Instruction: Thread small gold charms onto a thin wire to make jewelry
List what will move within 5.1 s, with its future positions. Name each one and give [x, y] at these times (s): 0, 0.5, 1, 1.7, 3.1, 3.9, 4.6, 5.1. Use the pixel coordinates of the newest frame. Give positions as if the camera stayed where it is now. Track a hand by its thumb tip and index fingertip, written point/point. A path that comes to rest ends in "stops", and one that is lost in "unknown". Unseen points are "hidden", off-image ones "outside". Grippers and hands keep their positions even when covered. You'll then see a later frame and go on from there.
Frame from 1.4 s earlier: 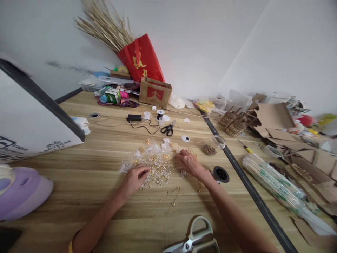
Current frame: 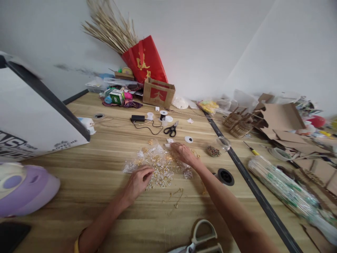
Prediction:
left hand: [151, 173]/[157, 172] [153, 176]/[159, 174] [153, 172]/[158, 171] [153, 172]/[157, 169] [153, 179]/[153, 179] [151, 173]/[151, 174] [149, 173]/[150, 173] [151, 181]/[152, 180]
right hand: [175, 151]/[170, 147] [175, 151]/[170, 149] [170, 170]/[163, 168] [175, 183]/[167, 180] [171, 185]/[169, 186] stops

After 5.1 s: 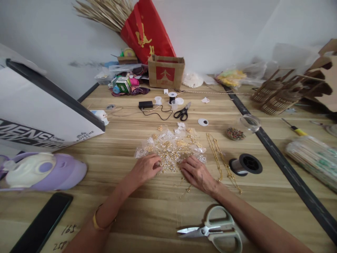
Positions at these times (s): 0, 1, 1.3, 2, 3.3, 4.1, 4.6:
left hand: [161, 166]/[161, 165] [160, 161]/[161, 162] [164, 165]/[166, 165] [167, 165]/[168, 168] [162, 167]/[166, 166] [167, 167]/[173, 162] [161, 169]/[168, 167]
right hand: [182, 170]/[179, 170] [183, 170]/[179, 169] [183, 170]/[179, 170] [183, 170]/[179, 170] [180, 177]/[175, 167] stops

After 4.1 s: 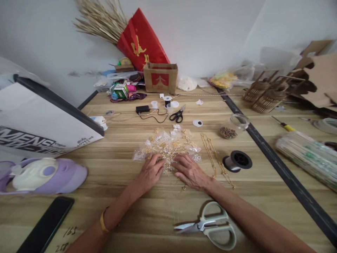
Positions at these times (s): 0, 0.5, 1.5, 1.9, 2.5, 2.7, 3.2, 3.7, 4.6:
left hand: [163, 167]/[169, 162] [158, 169]/[165, 167] [155, 169]/[161, 163] [149, 163]/[153, 161] [156, 162]/[157, 163] [156, 161]/[158, 163] [153, 159]/[155, 161] [155, 161]/[159, 160] [159, 165]/[161, 167]

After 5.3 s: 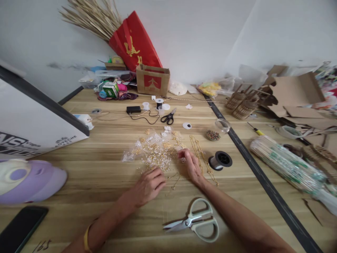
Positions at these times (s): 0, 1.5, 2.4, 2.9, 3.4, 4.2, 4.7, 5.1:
left hand: [165, 183]/[165, 185] [166, 200]/[167, 202] [163, 194]/[159, 197] [163, 189]/[158, 193] [150, 167]/[153, 168] [164, 165]/[162, 168] [164, 163]/[163, 166] [161, 162]/[163, 165]
right hand: [186, 152]/[178, 156] [180, 173]/[181, 173] [178, 203]/[175, 207] unknown

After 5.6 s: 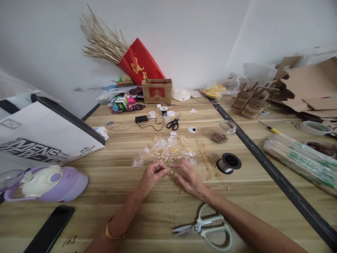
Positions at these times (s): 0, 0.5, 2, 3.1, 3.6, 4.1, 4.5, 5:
small gold charm: [167, 170] [170, 178] [165, 170] [168, 173] [169, 175] [168, 175] [169, 176] [167, 172]
left hand: [169, 171]/[167, 172] [172, 179]/[170, 180] [166, 171]/[165, 172] [168, 174]/[168, 171] [171, 177]/[171, 177] [169, 175]/[170, 176] [171, 176]/[171, 178] [169, 173]/[168, 175]
right hand: [176, 175]/[172, 170] [173, 180]/[172, 182] [175, 172]/[174, 175] [173, 173]/[172, 175] [172, 174]/[172, 175] [173, 175]/[171, 175] [172, 178]/[170, 179] [178, 170]/[176, 172]

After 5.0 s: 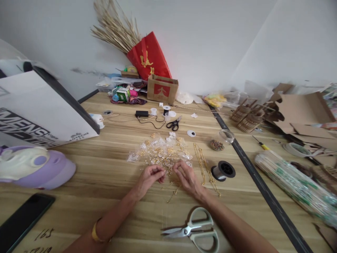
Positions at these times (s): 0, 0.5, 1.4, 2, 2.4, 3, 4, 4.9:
small gold charm: [165, 171] [162, 169] [166, 172] [166, 175] [169, 179] [171, 179] hidden hidden
left hand: [167, 173]/[165, 174] [164, 169]/[162, 170] [168, 173]/[166, 175] [168, 177]/[166, 179] [170, 181]/[168, 183] [172, 182]/[170, 184] [153, 166]/[157, 167] [147, 152]/[151, 149]
right hand: [176, 170]/[174, 172] [176, 168]/[175, 170] [168, 176]/[164, 170] [169, 175]/[170, 178] [170, 175]/[172, 180] [172, 174]/[173, 178] [172, 178]/[175, 184] [173, 178]/[175, 184]

